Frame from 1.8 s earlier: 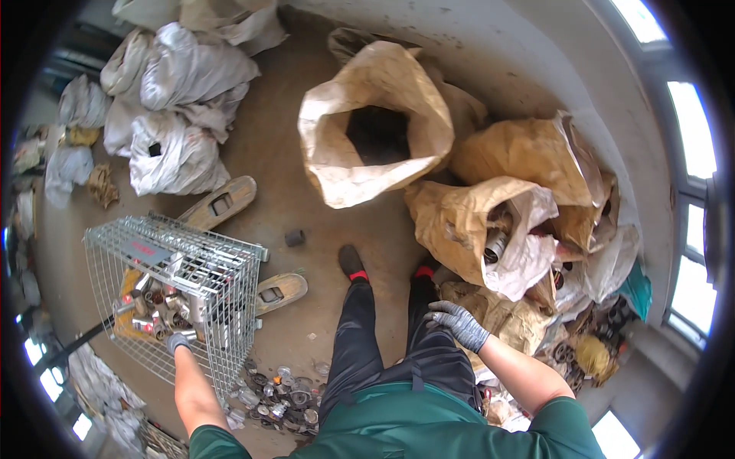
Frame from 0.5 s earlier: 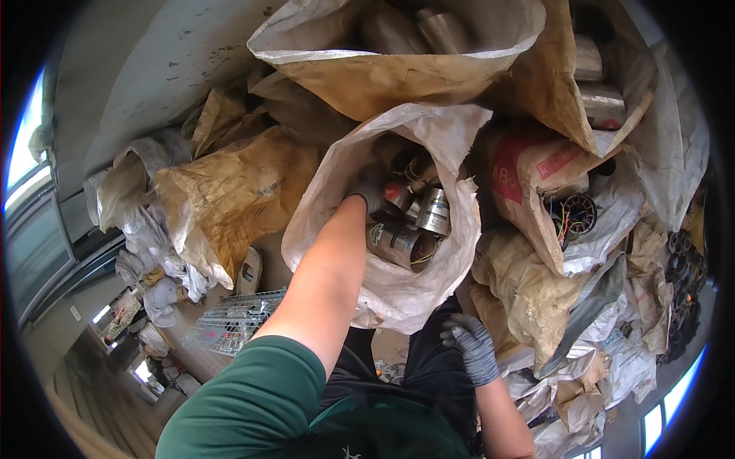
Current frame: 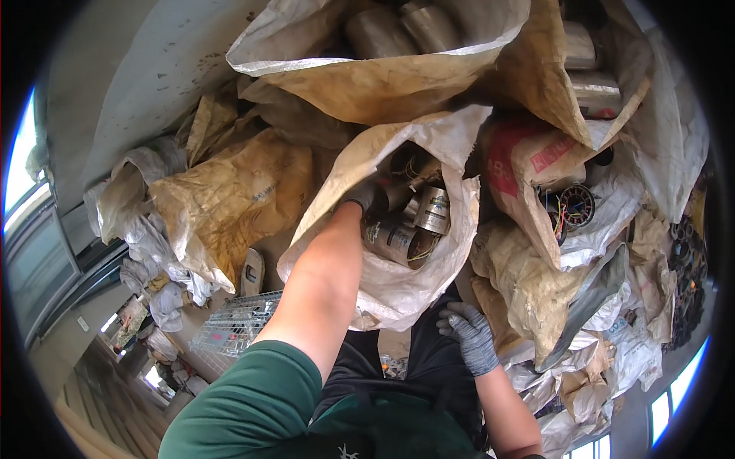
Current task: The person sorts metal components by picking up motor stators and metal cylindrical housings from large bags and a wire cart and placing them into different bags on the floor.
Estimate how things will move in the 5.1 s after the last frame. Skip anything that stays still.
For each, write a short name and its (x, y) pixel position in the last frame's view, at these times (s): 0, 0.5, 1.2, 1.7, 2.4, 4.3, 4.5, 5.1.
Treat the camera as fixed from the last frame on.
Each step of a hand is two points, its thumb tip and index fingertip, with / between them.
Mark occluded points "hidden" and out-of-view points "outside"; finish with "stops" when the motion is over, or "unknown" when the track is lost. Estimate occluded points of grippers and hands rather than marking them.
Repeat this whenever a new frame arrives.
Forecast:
tan woven sack with white lining: (388, 218) (389, 239) (379, 209) stops
steel motor stator with red sticker: (390, 195) (404, 226) (304, 308) (352, 225) (352, 225) hidden hidden hidden
steel motor stator with yellow and green wires: hidden hidden (366, 324) (377, 309) (297, 339) hidden hidden hidden
large steel motor housing with yellow wire: hidden hidden hidden hidden hidden (449, 226) (548, 251) (588, 205)
steel motor stator with copper windings: (399, 242) (399, 242) (399, 242) (399, 242) (399, 242) (399, 242) (399, 242) (421, 233)
left hand: (381, 193)/(373, 173) (384, 227)/(384, 217) (319, 300)/(327, 300) (349, 260)/(360, 263) (261, 338)/(285, 325) (339, 263)/(337, 253) (405, 241)/(408, 230) (414, 229)/(409, 227)
right hand: (453, 318)/(448, 306) (431, 291)/(467, 261) (411, 317)/(412, 289) (401, 317)/(396, 289) (324, 354)/(340, 330) (494, 274)/(489, 235) (557, 320)/(560, 310) (600, 227)/(618, 206)

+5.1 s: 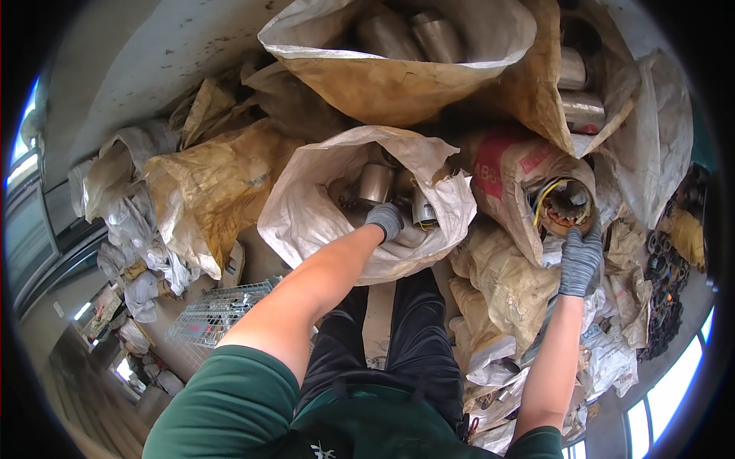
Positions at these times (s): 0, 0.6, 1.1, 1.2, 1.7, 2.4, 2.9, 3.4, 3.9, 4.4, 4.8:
large steel motor housing with yellow wire: (565, 207) (526, 170) (453, 170) hidden hidden hidden hidden hidden hidden hidden hidden
steel motor stator with copper windings: (404, 229) (323, 240) (281, 303) (279, 311) (299, 334) (270, 361) (239, 391) (223, 388) (250, 377) hidden hidden
steel motor stator with green-white label: (425, 209) (425, 209) (425, 209) (424, 209) (416, 213) (398, 222) (329, 288) (258, 325) (240, 379) hidden hidden
left hand: (397, 226)/(392, 223) (290, 252)/(290, 245) (270, 287)/(287, 279) (269, 296)/(283, 288) (282, 331)/(289, 326) (276, 336)/(269, 317) (263, 371)/(245, 346) (236, 373)/(234, 368) (245, 380)/(248, 380) (221, 348)/(218, 346) (289, 274)/(287, 255)
right hand: (576, 227)/(593, 209) (539, 207)/(558, 172) (370, 227)/(359, 212) (373, 230)/(371, 220) (383, 227)/(383, 220) (374, 252)/(366, 252) (300, 330)/(286, 307) (256, 329)/(266, 324) (331, 299)/(333, 285) (369, 317)/(366, 304) (449, 221)/(480, 203)

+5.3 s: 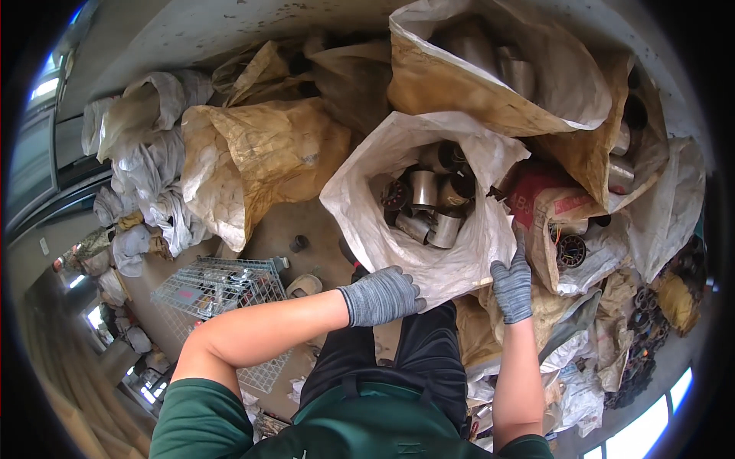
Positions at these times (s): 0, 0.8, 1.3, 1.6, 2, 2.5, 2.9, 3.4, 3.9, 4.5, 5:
tan woven sack with white lining: (423, 209) (419, 200) (420, 200) (431, 205) (436, 207) (426, 213) (433, 215) (450, 223) (454, 229) (456, 228) (450, 225)
left hand: (402, 303)/(420, 297) (476, 175)/(473, 158) (478, 172)/(473, 162) (435, 173)/(436, 170) (412, 210)/(415, 211) (434, 250)/(438, 249) (338, 196)/(325, 175) (366, 198)/(364, 198) (362, 194)/(360, 195) (377, 203)/(371, 204) (373, 217)/(367, 210)
right hand: (498, 261)/(522, 227) (513, 271)/(532, 241) (517, 268)/(537, 236) (518, 268)/(539, 236) (517, 267)/(539, 234) (510, 274)/(524, 237) (509, 282)/(525, 245) (437, 210)/(437, 191) (420, 209)/(418, 190) (437, 190)/(439, 168) (418, 181)/(423, 161)

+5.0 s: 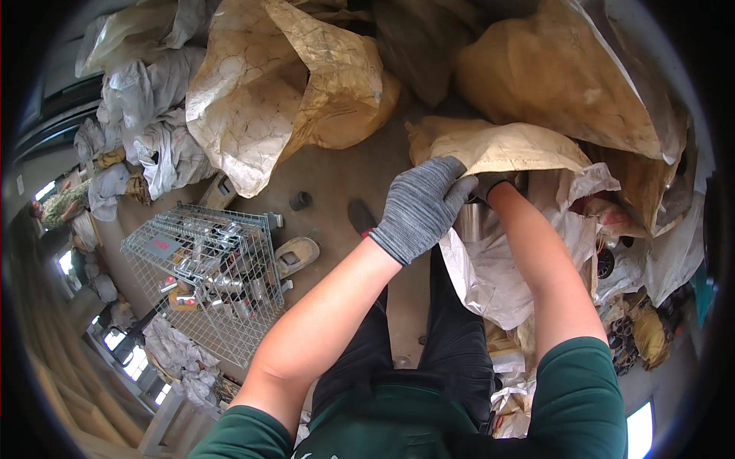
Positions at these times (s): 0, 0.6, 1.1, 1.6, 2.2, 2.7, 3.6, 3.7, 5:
tan woven sack with white lining: (511, 212) (518, 216) (501, 198) stops
dull steel motor stator with yellow wire: hidden hidden (497, 270) (348, 313) (241, 300) (231, 304) (222, 310) (223, 310) hidden
left hand: (470, 182)/(458, 173) (459, 186)/(451, 178) (425, 216)/(418, 194) (285, 302)/(349, 284) (254, 319)/(240, 317) (247, 328)/(235, 317) (237, 329)/(223, 325) (238, 329)/(224, 325) (424, 297)/(439, 256)
right hand: (467, 157)/(474, 137) (478, 178)/(481, 160) (515, 303)/(507, 327) (368, 349)/(368, 359) (316, 303)/(327, 284) (232, 313)/(231, 275) (211, 316)/(226, 292) (208, 313)/(228, 289) (502, 232)/(500, 222)

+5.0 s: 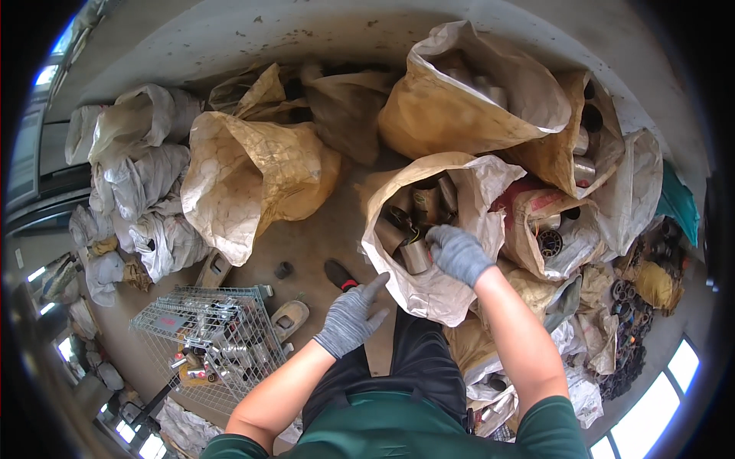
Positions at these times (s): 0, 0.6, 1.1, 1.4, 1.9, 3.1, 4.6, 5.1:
tan woven sack with white lining: (436, 233) (441, 238) (437, 236) (434, 237) (430, 242) (378, 260) (426, 235) (428, 240)
motor stator with yellow and blue wires: hidden hidden hidden hidden (428, 219) (286, 332) hidden hidden
left hand: (382, 312)/(383, 277) (403, 299)/(403, 290) (400, 300)/(401, 292) (400, 301)/(400, 294) (398, 301)/(400, 296) (260, 381)/(265, 382) (394, 330)/(401, 306) (395, 327)/(398, 310)
right hand: (434, 248)/(433, 242) (421, 204)/(421, 188) (436, 172)/(440, 163) (433, 195)/(435, 183) (433, 229)/(433, 216) (337, 321)/(335, 319) (432, 192)/(438, 182) (439, 197)/(445, 187)

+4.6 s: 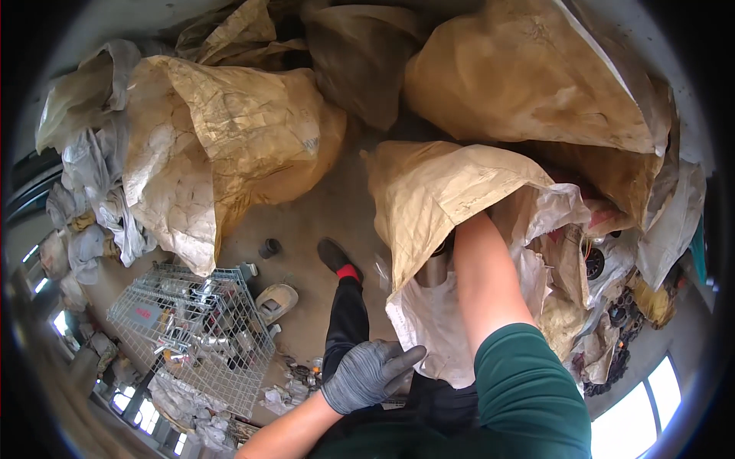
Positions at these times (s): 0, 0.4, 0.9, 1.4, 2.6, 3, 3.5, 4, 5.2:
tan woven sack with white lining: (465, 252) (461, 252) (452, 258) (472, 255) (479, 224) stops
steel motor stator with red and black labels: hidden hidden hidden (482, 256) (440, 410) (315, 380) (185, 379) hidden hidden
left hand: (408, 371)/(421, 347) (408, 365)/(414, 346) (413, 356)/(406, 349) (429, 326)/(411, 324) outside/(399, 441) (283, 427)/(273, 414) (178, 395)/(180, 393) (190, 341)/(188, 336) (449, 221)/(442, 214)
right hand: (451, 170)/(458, 157) (458, 176)/(466, 164) (471, 192)/(480, 180) (504, 286)/(504, 268) (426, 394)/(420, 369) (337, 369)/(322, 360) (277, 354)/(283, 360) (424, 349)/(417, 343) (491, 349)/(490, 328)

